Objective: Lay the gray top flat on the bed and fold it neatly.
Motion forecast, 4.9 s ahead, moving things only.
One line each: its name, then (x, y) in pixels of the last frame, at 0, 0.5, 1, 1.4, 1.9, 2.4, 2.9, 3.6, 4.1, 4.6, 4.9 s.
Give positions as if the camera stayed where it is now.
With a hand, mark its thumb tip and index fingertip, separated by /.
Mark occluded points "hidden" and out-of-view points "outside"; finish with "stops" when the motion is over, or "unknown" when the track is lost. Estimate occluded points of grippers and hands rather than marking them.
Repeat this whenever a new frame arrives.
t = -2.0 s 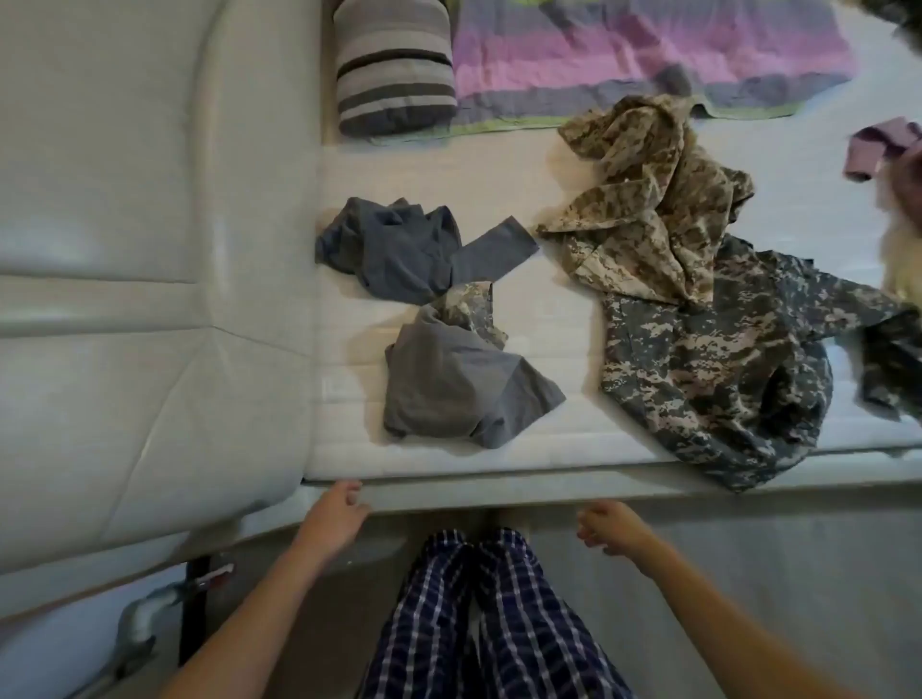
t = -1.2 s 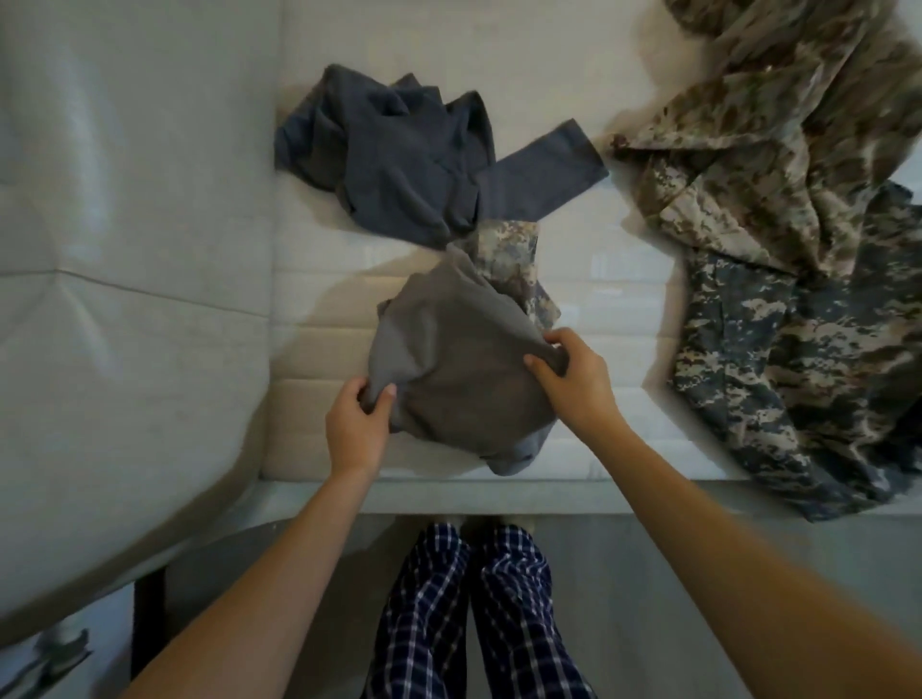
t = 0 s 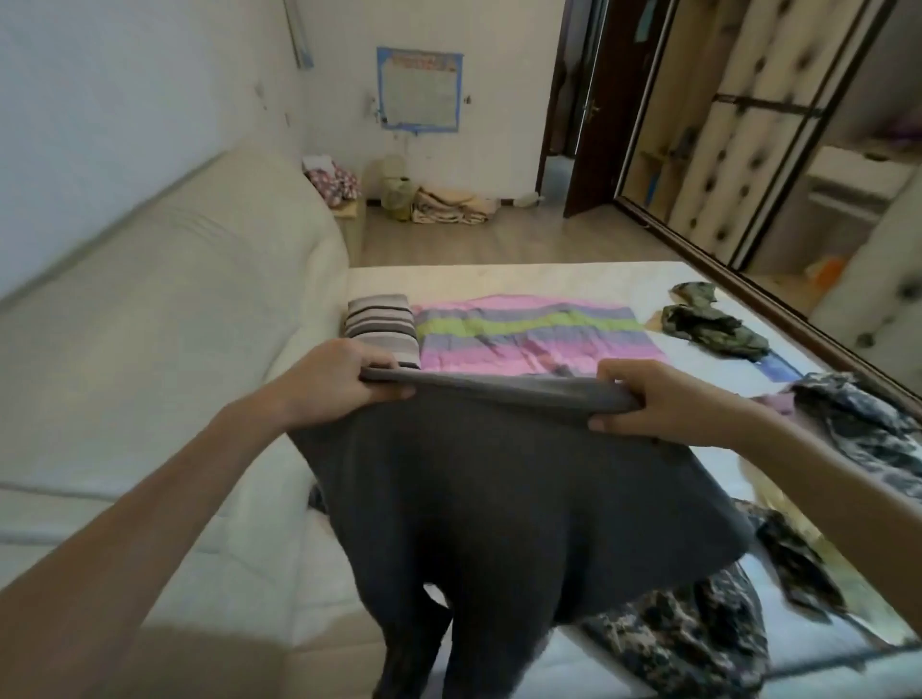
gray top with camouflage sleeves: (497, 512) (461, 487) (480, 282) (472, 512) (455, 555) (449, 545) (449, 533) (452, 519) stops
left hand: (416, 392)/(405, 396) (336, 371)/(324, 370) (322, 189)/(317, 174) (370, 646)/(372, 638) (393, 688)/(389, 663) (376, 474)/(356, 472) (322, 480)/(316, 484) (333, 470)/(327, 475) (328, 470)/(316, 477) (420, 498)/(415, 484) (410, 466)/(401, 470)
right hand: (585, 423)/(605, 411) (601, 380)/(610, 371) (637, 220)/(639, 209) (589, 598)/(588, 604) (543, 691)/(536, 658) (459, 515)/(468, 496) (461, 521)/(470, 501) stops

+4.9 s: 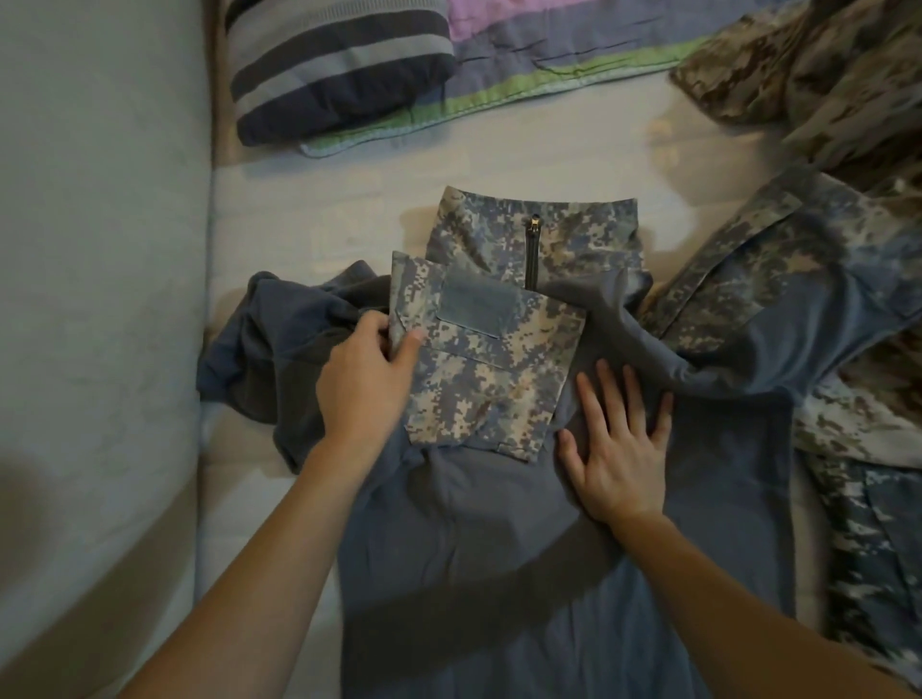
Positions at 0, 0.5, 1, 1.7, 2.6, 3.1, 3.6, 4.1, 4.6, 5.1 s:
gray top with camouflage sleeves: (555, 497) (549, 491) (563, 467) (558, 485) (554, 500) (518, 486) (533, 467) (539, 467) (541, 493) (548, 668)
left hand: (419, 317)/(398, 325) (498, 365)/(484, 309) (486, 383)/(468, 343) (486, 385)/(469, 340) (486, 385)/(470, 340) (482, 386)/(471, 340) (486, 386)/(474, 340) (438, 347)/(409, 290) (331, 253)/(327, 246) (346, 634)/(361, 624)
right hand: (564, 427)/(585, 372) (564, 429)/(583, 370) (787, 345)/(799, 319) outside/(892, 328) outside (581, 461)/(581, 412) (696, 274)/(702, 273) (692, 285)/(703, 269) (796, 239)/(808, 207) (810, 633)/(791, 608)

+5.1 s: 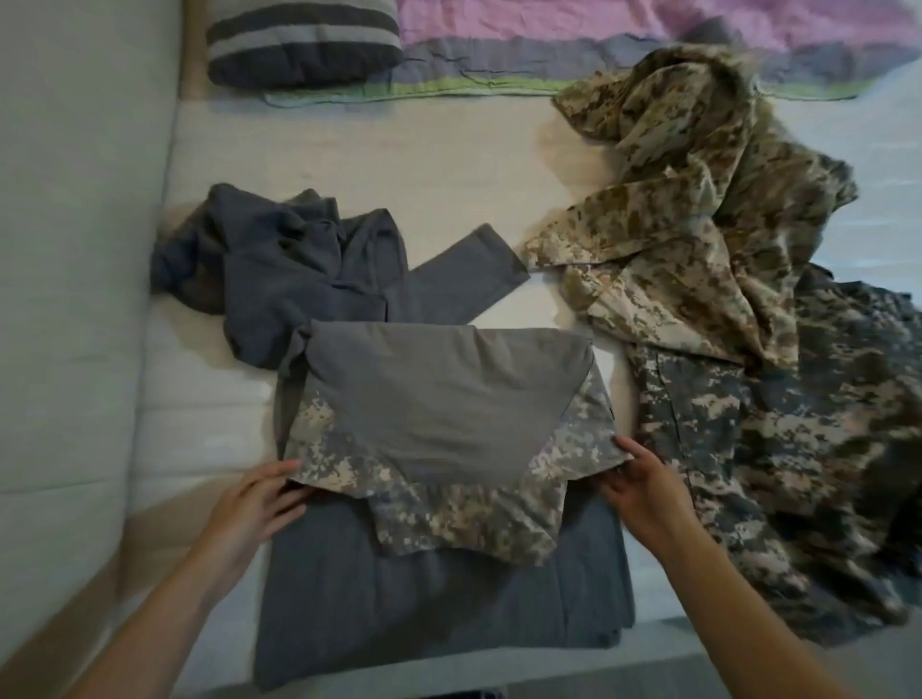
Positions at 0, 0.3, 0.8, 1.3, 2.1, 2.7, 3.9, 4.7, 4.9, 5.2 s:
gray top with camouflage sleeves: (449, 490) (449, 490) (454, 476) (454, 460) (451, 478) (478, 479) (459, 518) (353, 553) (391, 556) (431, 555)
left hand: (282, 480)/(297, 467) (311, 412)/(302, 410) (324, 318)/(312, 304) (399, 370)/(396, 321) (362, 345)/(357, 324) (270, 326)/(292, 315) (282, 430)/(274, 431) (213, 636)/(189, 615) (302, 644)/(280, 656) (536, 669)/(515, 566)
right hand: (622, 455)/(611, 439) (597, 410)/(611, 415) (578, 339)/(578, 342) (529, 369)/(539, 327) (554, 346)/(554, 326) (668, 330)/(669, 309) (621, 400)/(632, 391) (327, 609)/(340, 544) (330, 565)/(318, 550) (477, 534)/(483, 532)

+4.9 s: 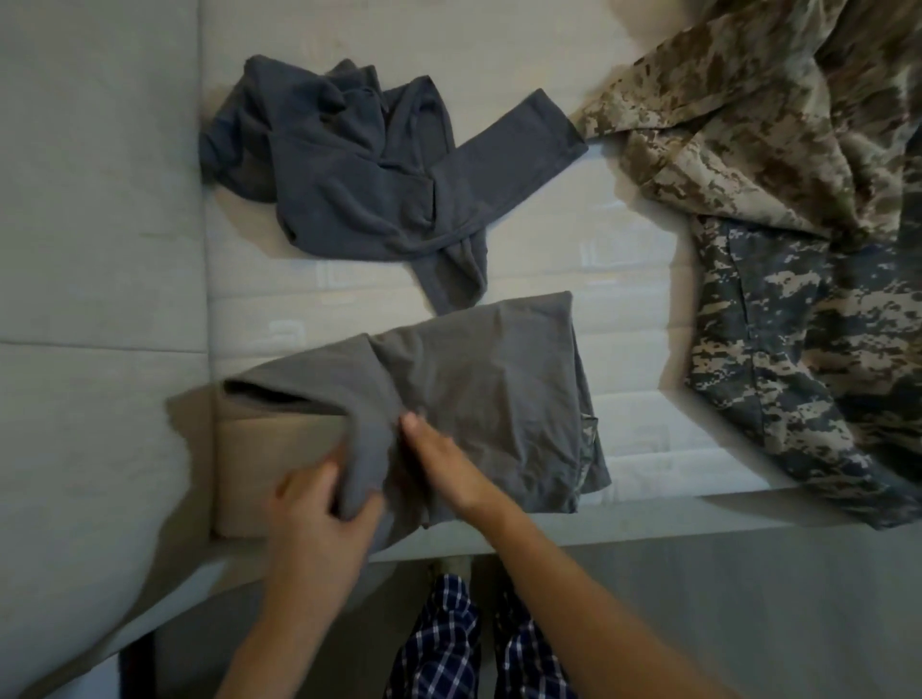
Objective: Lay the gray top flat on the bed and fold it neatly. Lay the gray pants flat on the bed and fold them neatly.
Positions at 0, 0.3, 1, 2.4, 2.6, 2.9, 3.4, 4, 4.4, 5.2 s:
gray top with camouflage sleeves: (454, 411) (495, 398) (484, 420) (375, 590) stops
dark gray pants: (375, 173) (375, 173) (375, 173) (474, 294) (506, 256) (504, 284) (638, 455) hidden hidden hidden
left hand: (378, 481)/(361, 486) (593, 506)/(572, 426) (450, 406)/(416, 397) (440, 261)/(433, 256) (558, 337)/(568, 293) (569, 441)/(577, 422) (516, 179)/(551, 162) unknown
right hand: (396, 423)/(382, 417) (534, 399)/(538, 398) (529, 400)/(549, 391) (754, 466)/(764, 484) (643, 307)/(642, 317) (540, 326)/(537, 332) outside unknown

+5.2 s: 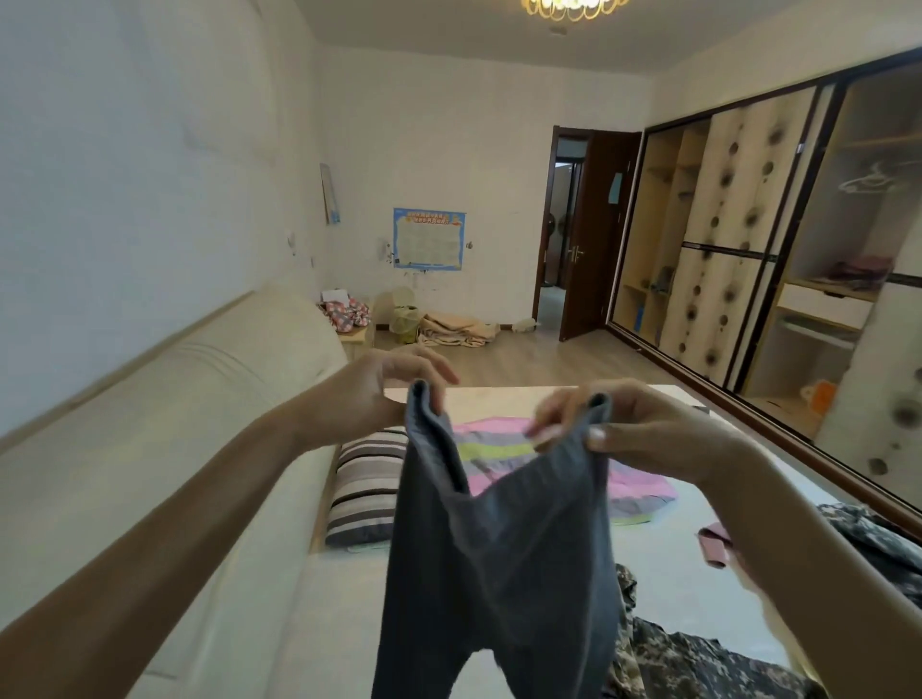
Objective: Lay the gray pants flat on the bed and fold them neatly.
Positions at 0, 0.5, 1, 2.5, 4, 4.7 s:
dark gray pants: (501, 576) (488, 523) (464, 533) (400, 683) (406, 675) outside
left hand: (441, 421)/(446, 414) (431, 404)/(452, 406) (451, 390)/(456, 369) outside outside outside
right hand: (567, 428)/(552, 425) (520, 402)/(511, 400) (527, 411)/(525, 368) outside outside outside

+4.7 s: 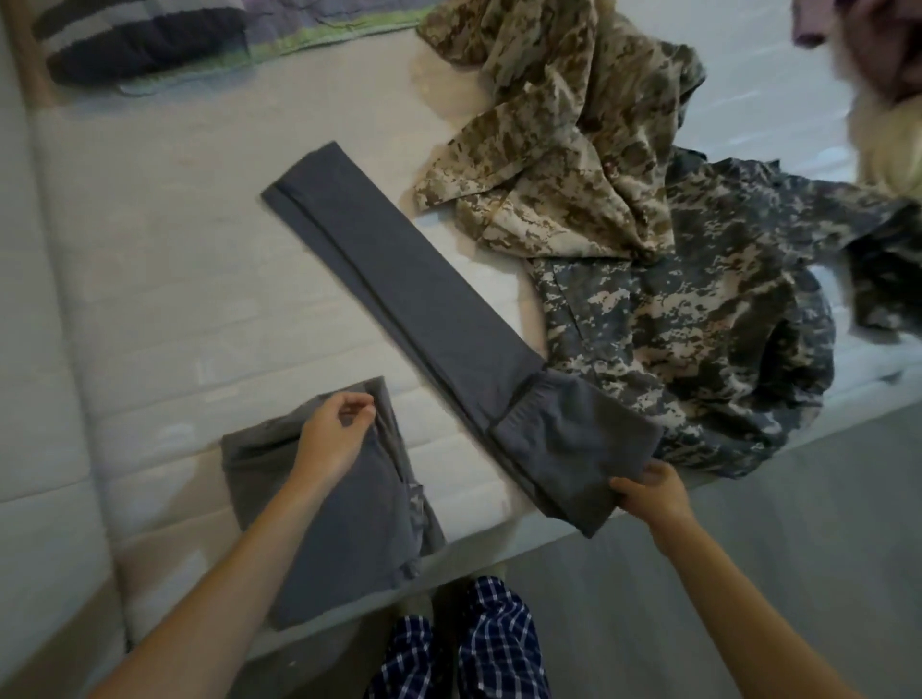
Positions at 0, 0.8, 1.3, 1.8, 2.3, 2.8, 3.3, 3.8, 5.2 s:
dark gray pants: (461, 346) (448, 330) (448, 341) (493, 377) (494, 385) (501, 387) (502, 383) (459, 334) (330, 504)
left hand: (369, 409)/(372, 403) (339, 229)/(336, 240) (312, 217)/(277, 234) (418, 368)/(444, 348) (441, 365)/(467, 327) (460, 391)/(485, 355) (518, 449)/(534, 407) (392, 376)/(404, 366) (243, 525)/(270, 516)
right hand: (609, 480)/(627, 468) (498, 389)/(506, 355) (510, 378)/(518, 353) (544, 443)/(563, 412) (548, 402)/(538, 382) (543, 393)/(540, 358) (585, 469)/(594, 477) (469, 321)/(468, 325) (368, 510)/(400, 479)

